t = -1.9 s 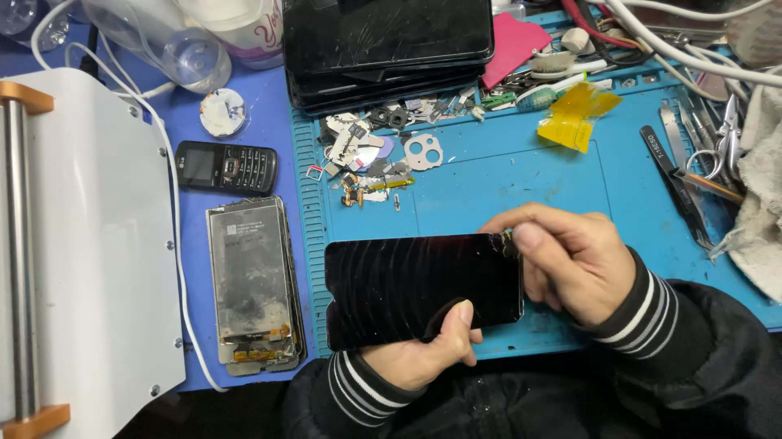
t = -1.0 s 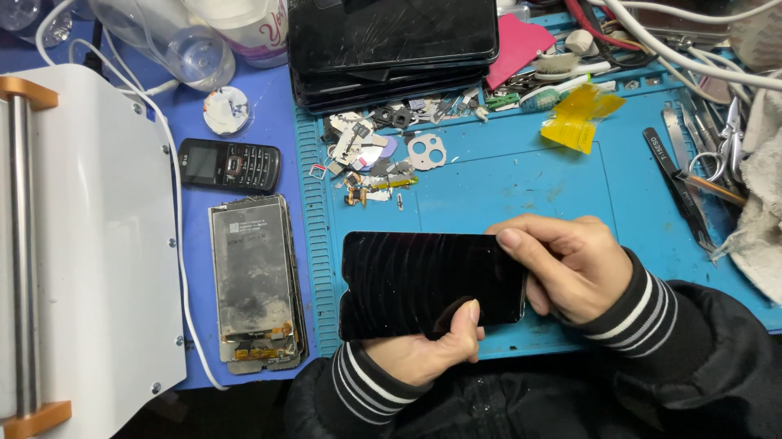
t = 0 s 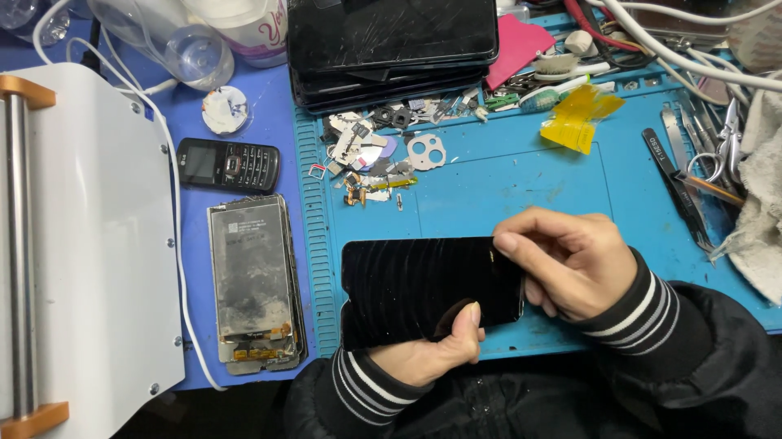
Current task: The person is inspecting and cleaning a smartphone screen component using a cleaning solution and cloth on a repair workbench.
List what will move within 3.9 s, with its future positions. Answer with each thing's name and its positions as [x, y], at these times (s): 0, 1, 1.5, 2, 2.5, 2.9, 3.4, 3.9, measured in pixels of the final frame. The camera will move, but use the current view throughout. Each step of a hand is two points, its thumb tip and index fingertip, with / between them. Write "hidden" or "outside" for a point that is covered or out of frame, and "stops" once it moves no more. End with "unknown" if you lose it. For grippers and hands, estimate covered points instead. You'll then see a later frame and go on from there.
black smartphone screen panel: [433, 290] [436, 296] [432, 290] [424, 283] [419, 291] [415, 289] [418, 289] [422, 294]
left hand: [473, 315]/[472, 321] [474, 318]/[476, 324] [467, 315]/[470, 318] [462, 308]/[463, 322] [460, 287]/[463, 298] [455, 284]/[456, 280] [459, 289]/[460, 291] [462, 297]/[464, 306]
right hand: [503, 244]/[498, 251] [495, 276]/[503, 251] [487, 278]/[495, 246] [517, 218]/[488, 233] [492, 257]/[487, 245] [522, 227]/[477, 233] [522, 218]/[484, 232] [505, 243]/[484, 249]

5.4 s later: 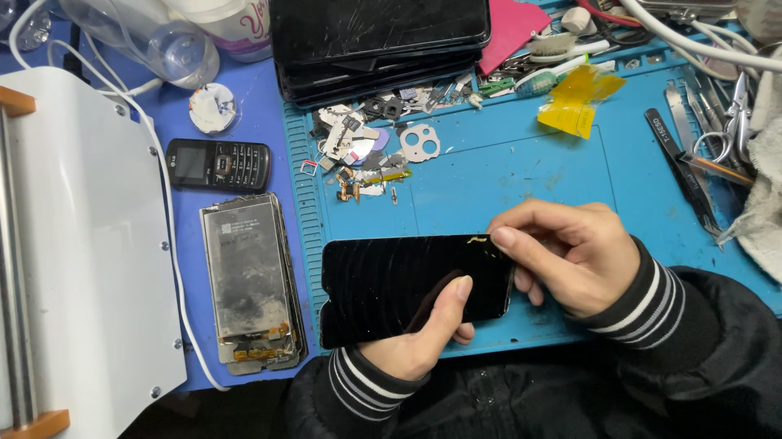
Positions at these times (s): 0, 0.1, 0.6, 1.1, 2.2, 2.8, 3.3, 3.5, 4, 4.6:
black smartphone screen panel: [415, 288] [413, 291] [412, 293] [403, 289] [393, 282] [392, 281] [394, 281] [391, 280] [403, 285] [412, 287]
left hand: [462, 289]/[466, 290] [463, 292]/[465, 290] [461, 293]/[465, 293] [455, 288]/[458, 286] [442, 276]/[452, 278] [441, 276]/[456, 280] [441, 279]/[450, 279] [438, 278]/[447, 271] [450, 282]/[456, 284] [457, 289]/[464, 290]
right hand: [499, 239]/[492, 245] [515, 221]/[495, 239] [496, 250]/[489, 248] [489, 270]/[485, 233] [535, 215]/[486, 226] [530, 215]/[486, 222] [511, 224]/[487, 230] [513, 220]/[483, 229] [505, 229]/[490, 234] [504, 231]/[482, 238]

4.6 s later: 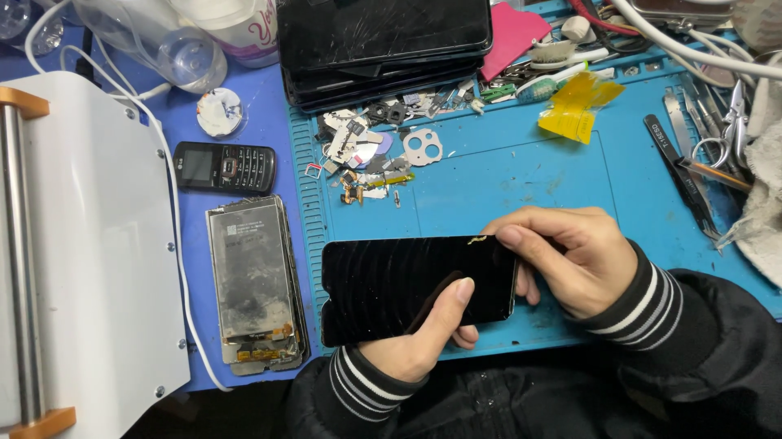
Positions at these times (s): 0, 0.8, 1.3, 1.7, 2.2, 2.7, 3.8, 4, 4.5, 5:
black smartphone screen panel: [418, 288] [417, 288] [407, 282] [411, 277] [414, 278] [428, 286] [413, 276] [415, 278] [388, 271] [361, 274]
left hand: [463, 290]/[470, 292] [461, 287]/[468, 284] [450, 281]/[453, 270] [446, 278]/[443, 267] [450, 277]/[445, 263] [471, 284]/[465, 278] [454, 275]/[453, 274] [456, 279]/[449, 269] [430, 264]/[425, 247] [402, 256]/[429, 260]
right hand: [509, 233]/[488, 240] [506, 231]/[490, 236] [507, 237]/[479, 217] [498, 223]/[481, 229] [504, 224]/[485, 224] [495, 238]/[512, 248] [524, 210]/[490, 223] [509, 221]/[494, 230] [511, 222]/[494, 207] [522, 224]/[487, 203]

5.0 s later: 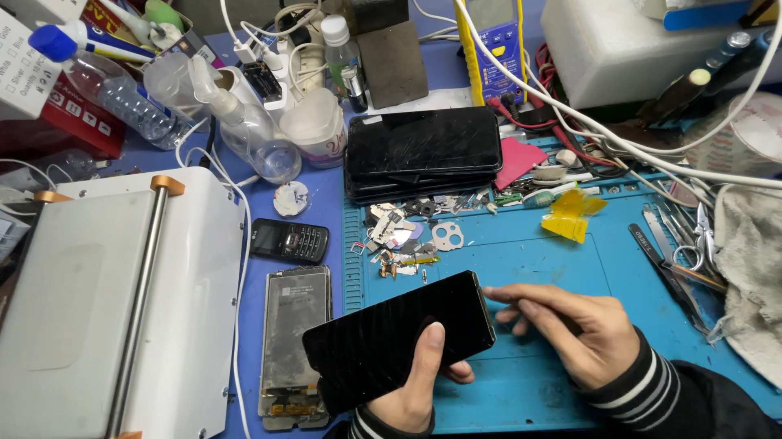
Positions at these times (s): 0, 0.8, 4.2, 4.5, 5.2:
black smartphone screen panel: [400, 340] [379, 334] [348, 339] stops
off-white cleaning cloth: [750, 278] [750, 278] hidden [706, 404] outside
left hand: [434, 327]/[455, 336] [422, 319]/[438, 337] [374, 325]/[414, 334] [357, 329]/[387, 313] [363, 326]/[382, 316]
right hand: [531, 311]/[502, 292] [540, 324]/[534, 309] unknown

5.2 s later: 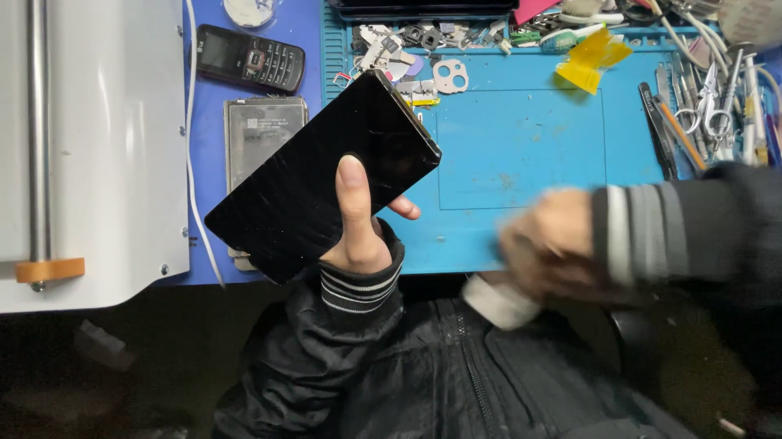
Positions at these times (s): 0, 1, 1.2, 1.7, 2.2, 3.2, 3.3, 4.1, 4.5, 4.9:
black smartphone screen panel: [325, 177] [385, 194] [394, 196] [401, 198] [420, 202] [419, 117] [418, 115] [418, 104] [412, 107] [428, 108]
off-white cleaning cloth: [503, 299] [513, 164] [660, 388] [632, 308] [726, 138] stops
left hand: [351, 163]/[374, 154] [429, 185]/[437, 194] [442, 189]/[447, 161] [453, 194]/[462, 184] [464, 198]/[464, 194] [447, 195]/[429, 150] [443, 195]/[426, 147] [447, 194]/[427, 145] [441, 198]/[426, 153] [456, 208]/[448, 167]
right hand: [535, 279]/[538, 284] [536, 171]/[511, 128] [702, 359]/[637, 374] [673, 317]/[629, 330] [613, 178]/[624, 125] [510, 179]/[483, 145] [513, 180]/[480, 142] [548, 127]/[534, 159] [550, 118]/[563, 37] [495, 197]/[523, 205]

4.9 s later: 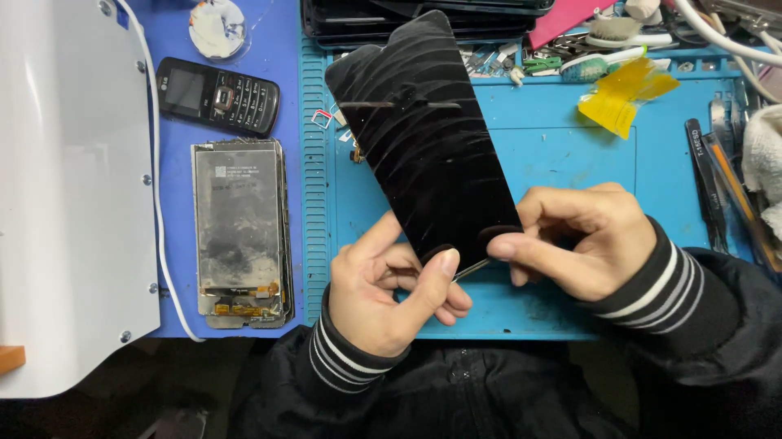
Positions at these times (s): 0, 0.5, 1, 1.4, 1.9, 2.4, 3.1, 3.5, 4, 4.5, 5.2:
black smartphone screen panel: [428, 144] [439, 154] [447, 152] [501, 102] [459, 140] [425, 179] [382, 161] [390, 165] [410, 163] [416, 175] [480, 210]
left hand: [452, 267]/[447, 212] [442, 259]/[444, 214] [468, 267]/[447, 223] [394, 224]/[420, 168] [458, 260]/[439, 278] [429, 245]/[410, 210] [403, 240]/[367, 196] [410, 239]/[376, 200] [422, 242]/[385, 197] [427, 245]/[399, 203] [472, 278]/[457, 242]
right hand: [499, 249]/[531, 261] [540, 213]/[506, 182] [502, 266]/[519, 265] [549, 201]/[541, 196] [529, 230]/[513, 217] [539, 250]/[503, 201] [586, 214]/[604, 173] [559, 220]/[601, 142] [697, 392]/[682, 367] unknown

